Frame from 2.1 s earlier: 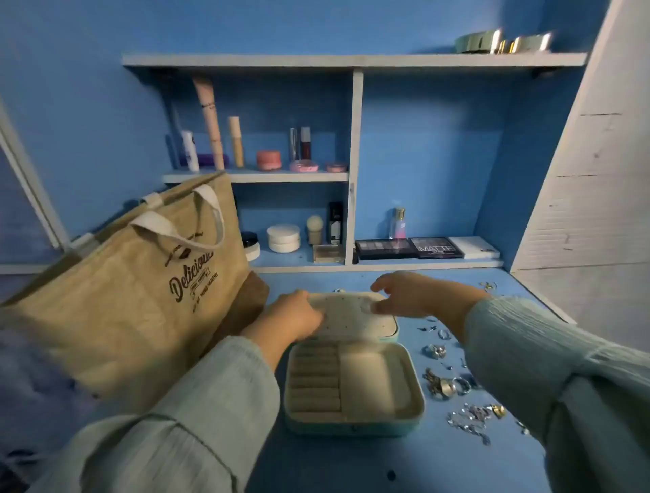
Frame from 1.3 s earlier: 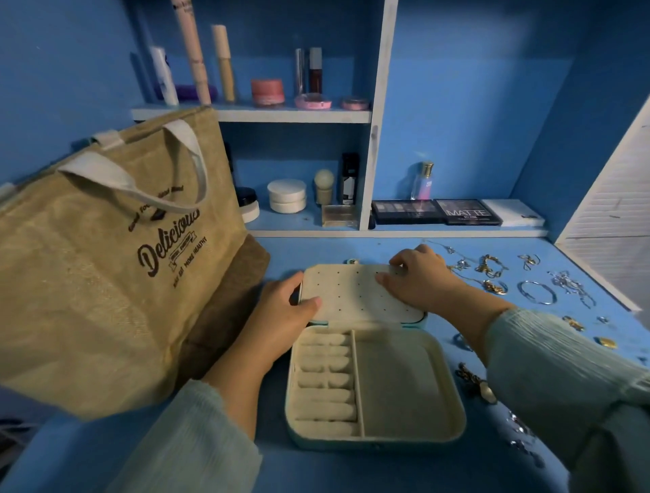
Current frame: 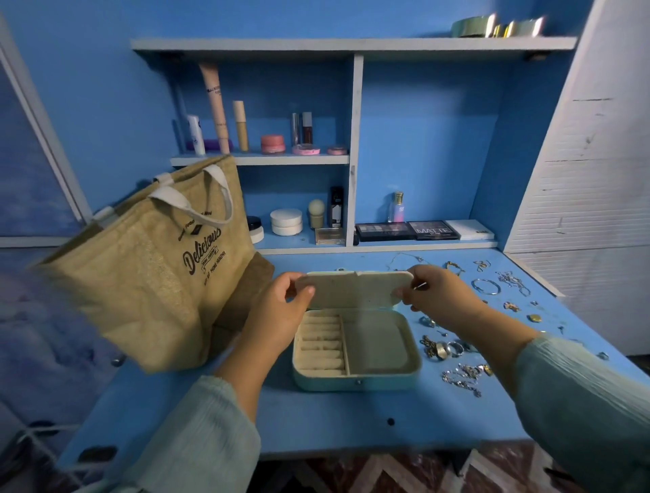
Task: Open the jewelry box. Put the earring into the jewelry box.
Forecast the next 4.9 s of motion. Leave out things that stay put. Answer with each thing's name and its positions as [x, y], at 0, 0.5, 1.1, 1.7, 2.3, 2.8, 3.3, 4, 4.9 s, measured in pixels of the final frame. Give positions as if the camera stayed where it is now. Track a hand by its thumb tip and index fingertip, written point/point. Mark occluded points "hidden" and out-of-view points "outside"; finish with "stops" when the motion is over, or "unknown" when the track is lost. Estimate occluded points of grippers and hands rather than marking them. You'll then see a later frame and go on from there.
teal jewelry box with perforated flap: [355, 335] [356, 336] [368, 339] [350, 332] stops
left hand: [312, 284]/[312, 278] [326, 307]/[332, 297] [366, 326]/[374, 317] [498, 356]/[503, 342] [493, 351]/[489, 352] [491, 343]/[484, 348] [482, 342]/[478, 344] [490, 351]/[492, 355] [494, 353]/[494, 359]
right hand: [400, 288]/[399, 290] [403, 310]/[396, 307] [429, 323]/[425, 313] [545, 378]/[533, 371] [552, 372]/[538, 367] [556, 390]/[539, 382] [560, 362]/[548, 361] [556, 374]/[543, 376] [512, 328]/[503, 328]

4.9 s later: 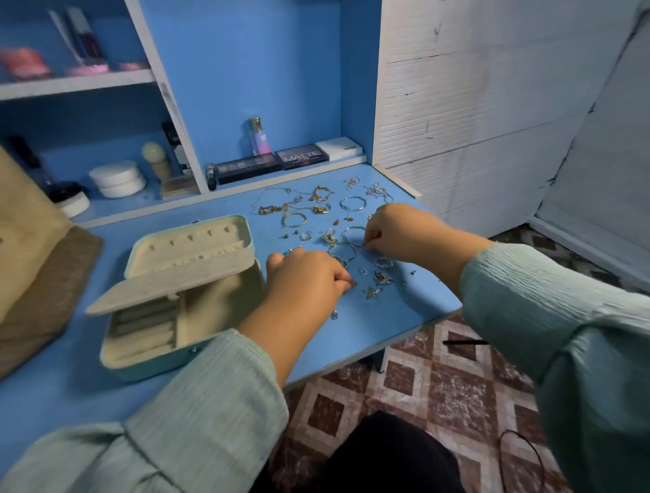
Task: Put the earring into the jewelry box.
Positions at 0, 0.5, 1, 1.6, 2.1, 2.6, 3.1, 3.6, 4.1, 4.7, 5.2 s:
teal jewelry box with perforated flap: [183, 295] [183, 295] [183, 295] [183, 295] [187, 300] [204, 285] [202, 288] [204, 288] [205, 292] [206, 294] [210, 293]
small silver stud earring: hidden [352, 270] [271, 249] [101, 309] [103, 313] [122, 249] [123, 248] [105, 249] [103, 267] [104, 283] [112, 280]
left hand: [350, 270]/[354, 275] [346, 256]/[349, 262] [274, 252]/[279, 247] [99, 303]/[109, 291] [100, 305]/[92, 307] [109, 250]/[108, 247] [110, 250]/[116, 245] [101, 250]/[99, 251] [108, 266]/[99, 260] [106, 285]/[103, 279] [110, 283]/[106, 280]
right hand: [371, 239]/[366, 241] [367, 231]/[362, 234] [269, 243]/[249, 241] [135, 280]/[116, 293] [119, 241]/[97, 256] [124, 213]/[114, 224] [129, 217]/[112, 226] [122, 221]/[106, 231] [113, 232]/[99, 242] [97, 262]/[90, 274] [99, 261]/[93, 274]

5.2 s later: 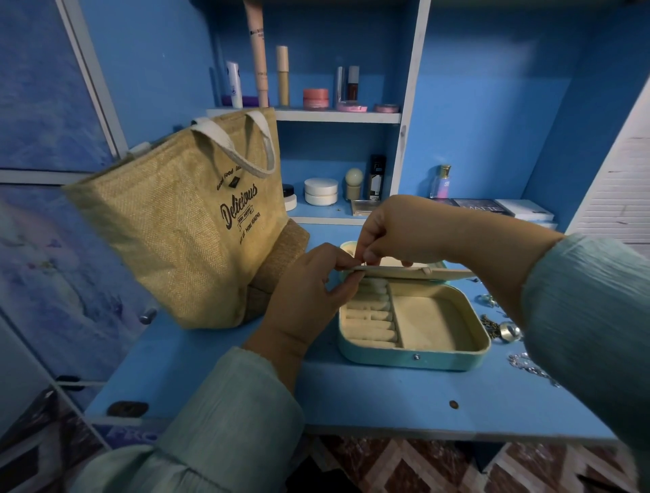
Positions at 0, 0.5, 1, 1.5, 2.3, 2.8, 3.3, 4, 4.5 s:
left hand: [363, 272]/[352, 268] [361, 271]/[354, 266] [360, 271]/[356, 266] [360, 270]/[355, 264] [361, 270]/[353, 267] [361, 269]/[352, 265] [362, 269]/[353, 266] [360, 272]/[355, 262] [375, 283]/[367, 267]
right hand: [362, 251]/[353, 260] [363, 252]/[355, 260] [361, 254]/[355, 263] [363, 258]/[356, 265] [365, 253]/[362, 264] [364, 251]/[361, 264] [360, 254]/[356, 266] [371, 250]/[365, 255] [459, 281]/[451, 275]

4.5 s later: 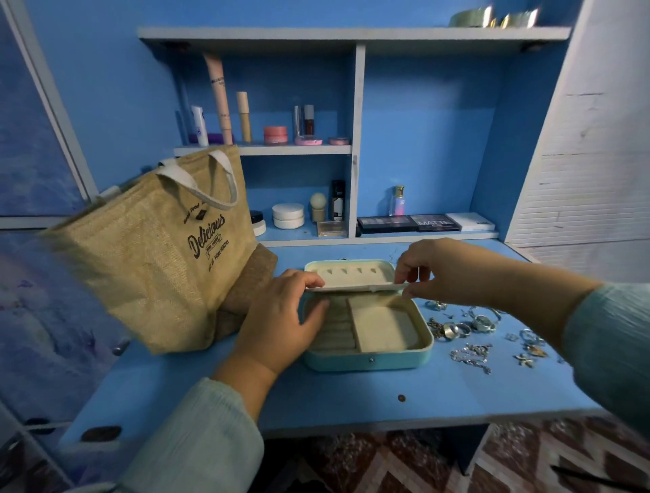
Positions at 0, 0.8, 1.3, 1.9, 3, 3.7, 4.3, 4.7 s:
teal jewelry box with perforated flap: [364, 319] [389, 325] [351, 306] stops
small silver stud earring: hidden [613, 334] [613, 334] [613, 334] [586, 329] [593, 314] stops
left hand: [327, 298]/[322, 283] [407, 287]/[418, 277] [507, 302]/[504, 303] [509, 314]/[524, 312] [525, 310]/[523, 314] [547, 286]/[552, 284] [550, 285]/[551, 290] [543, 282]/[546, 289]
right hand: [399, 289]/[393, 285] [437, 291]/[433, 294] [554, 325]/[552, 333] [649, 351]/[619, 340] [586, 319]/[569, 315] [602, 305]/[594, 305] stops

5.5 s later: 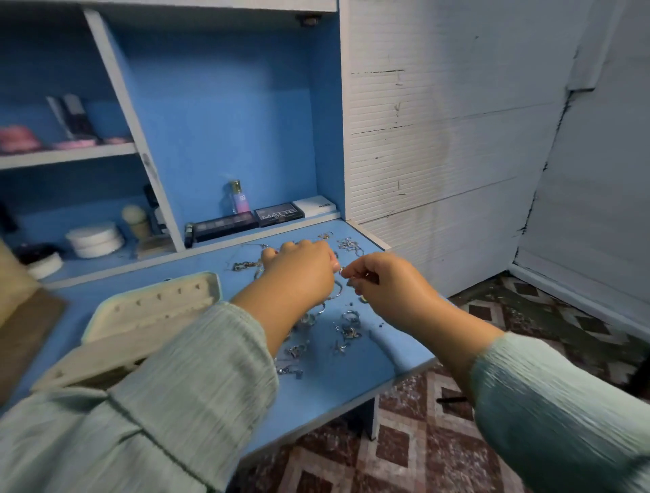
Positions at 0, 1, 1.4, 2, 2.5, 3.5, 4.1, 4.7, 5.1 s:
teal jewelry box with perforated flap: [127, 341] [127, 341] [132, 369] [130, 357] [126, 359] [124, 371] stops
small silver stud earring: [345, 278] [138, 397] [112, 346] [97, 301] [90, 303] [93, 335] hidden hidden hidden
left hand: [325, 260]/[330, 260] [79, 334]/[92, 340] [75, 300]/[74, 309] [85, 270]/[90, 275] [85, 275]/[84, 281] [99, 316]/[91, 311] [101, 324]/[101, 306] [99, 322]/[110, 307] [104, 322]/[104, 317]
right hand: [355, 274]/[340, 272] [147, 376]/[129, 386] [124, 333]/[106, 342] [114, 298]/[107, 293] [99, 290]/[116, 252] [96, 328]/[120, 319] stops

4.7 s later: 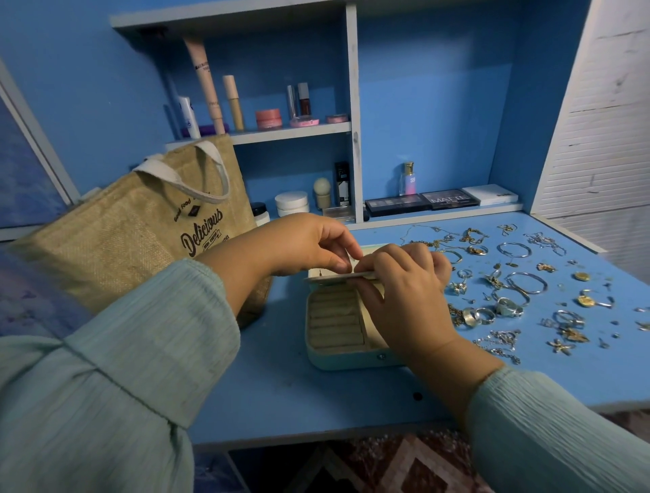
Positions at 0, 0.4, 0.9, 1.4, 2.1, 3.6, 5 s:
teal jewelry box with perforated flap: [361, 311] [360, 311] [358, 311] [358, 311] [357, 312] [360, 311] [389, 315]
left hand: [349, 267]/[366, 256] [351, 267]/[353, 264] [350, 263]/[349, 271] [353, 267]/[348, 275] [352, 265]/[347, 274] [346, 269]/[344, 279] [382, 284]/[409, 263]
right hand: [356, 268]/[361, 269] [356, 269]/[360, 269] [357, 270]/[360, 269] [356, 271]/[360, 270] [353, 274]/[360, 270] [353, 275]/[359, 273] [464, 288]/[458, 289]

